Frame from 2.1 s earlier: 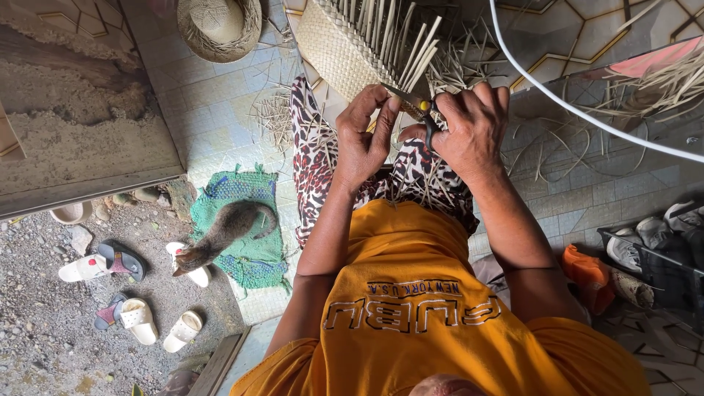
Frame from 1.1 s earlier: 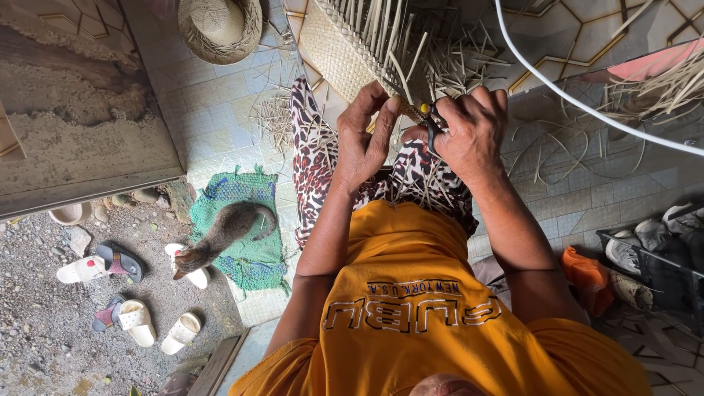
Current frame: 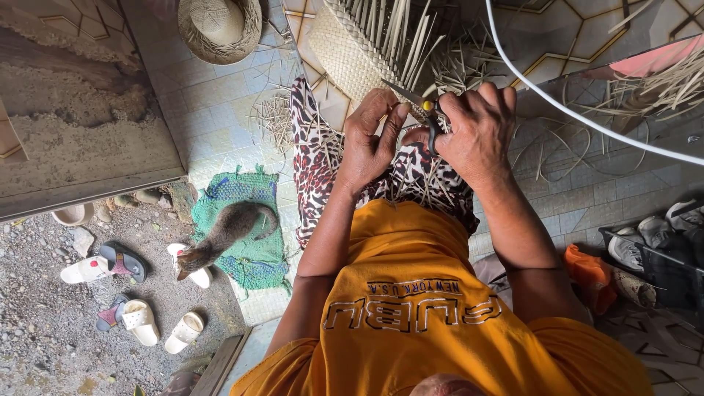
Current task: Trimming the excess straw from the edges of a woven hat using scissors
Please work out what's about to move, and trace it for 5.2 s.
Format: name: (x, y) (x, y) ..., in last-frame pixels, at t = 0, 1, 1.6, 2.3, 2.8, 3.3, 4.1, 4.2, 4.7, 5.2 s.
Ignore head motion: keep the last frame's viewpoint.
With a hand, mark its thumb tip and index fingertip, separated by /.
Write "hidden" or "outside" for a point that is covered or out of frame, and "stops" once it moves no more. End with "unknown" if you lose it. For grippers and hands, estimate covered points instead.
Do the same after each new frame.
unfinished woven straw hat: (366, 49) (372, 49) (376, 48) (382, 50) (381, 51) (381, 50) (369, 34) (355, 28) (350, 43) (358, 44)
left hand: (406, 105)/(405, 111) (409, 109)/(407, 118) (388, 100)/(396, 101) (412, 111)/(415, 113) (408, 113)/(411, 117) (412, 112)/(412, 114) (378, 79)/(383, 63) (378, 77)/(383, 78) (381, 99)/(385, 102) (391, 107)/(395, 110)
right hand: (446, 121)/(442, 113) (443, 112)/(447, 121) (408, 131)/(452, 126) (402, 155)/(454, 108) (422, 131)/(456, 124) (415, 129)/(462, 127) (396, 144)/(427, 115) (397, 151)/(427, 111) (389, 140)/(430, 99) (391, 129)/(434, 102)

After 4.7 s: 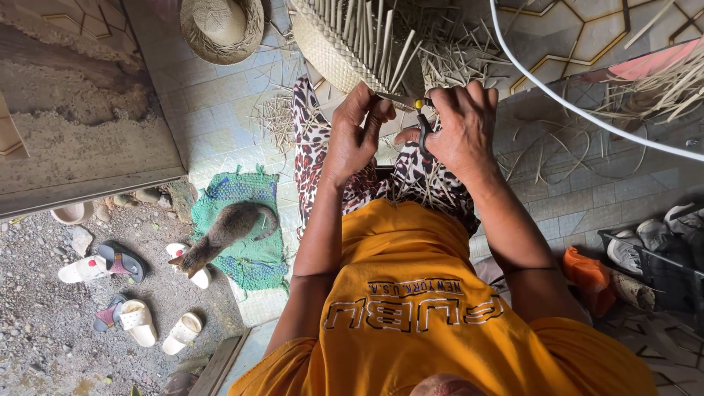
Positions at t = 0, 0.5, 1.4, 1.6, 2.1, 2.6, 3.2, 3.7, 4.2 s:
unfinished woven straw hat: (354, 44) (362, 45) (365, 46) (370, 49) (370, 49) (380, 51) (382, 53) stops
black-handled scissors with yellow pivot: (418, 106) (417, 107) (420, 113) (422, 113) (425, 114) (432, 113) stops
left hand: (384, 100)/(388, 103) (394, 108)/(398, 111) (393, 106)/(391, 112) (399, 108)/(395, 114) (384, 103)/(393, 109) (396, 106)/(396, 117) (406, 112)/(403, 116) (402, 111)/(405, 115) (403, 112)/(400, 120)
right hand: (391, 141)/(432, 101) (393, 130)/(437, 104) (400, 126)/(443, 125) (395, 134)/(441, 123) (408, 126)/(445, 127) (401, 153)/(447, 110) (440, 113)/(449, 125) (400, 151)/(452, 117) (406, 145)/(457, 130)

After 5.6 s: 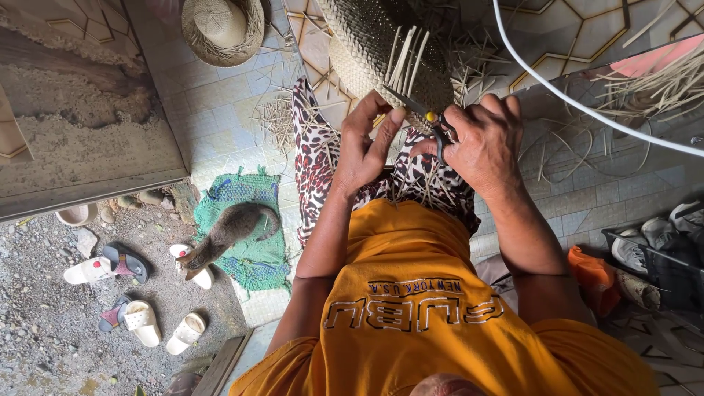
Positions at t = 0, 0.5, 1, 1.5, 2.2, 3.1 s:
unfinished woven straw hat: (385, 53) (357, 52) (357, 54) (366, 57) stops
left hand: (403, 110)/(403, 113) (389, 106)/(387, 114) (396, 108)/(401, 117) (397, 109)/(400, 118) (409, 115)/(408, 124) (399, 113)/(401, 117)
right hand: (447, 127)/(449, 128) (408, 161)/(452, 119) (397, 155)/(448, 115) (399, 147)/(451, 127) (403, 148)/(453, 130) (408, 133)/(452, 126)

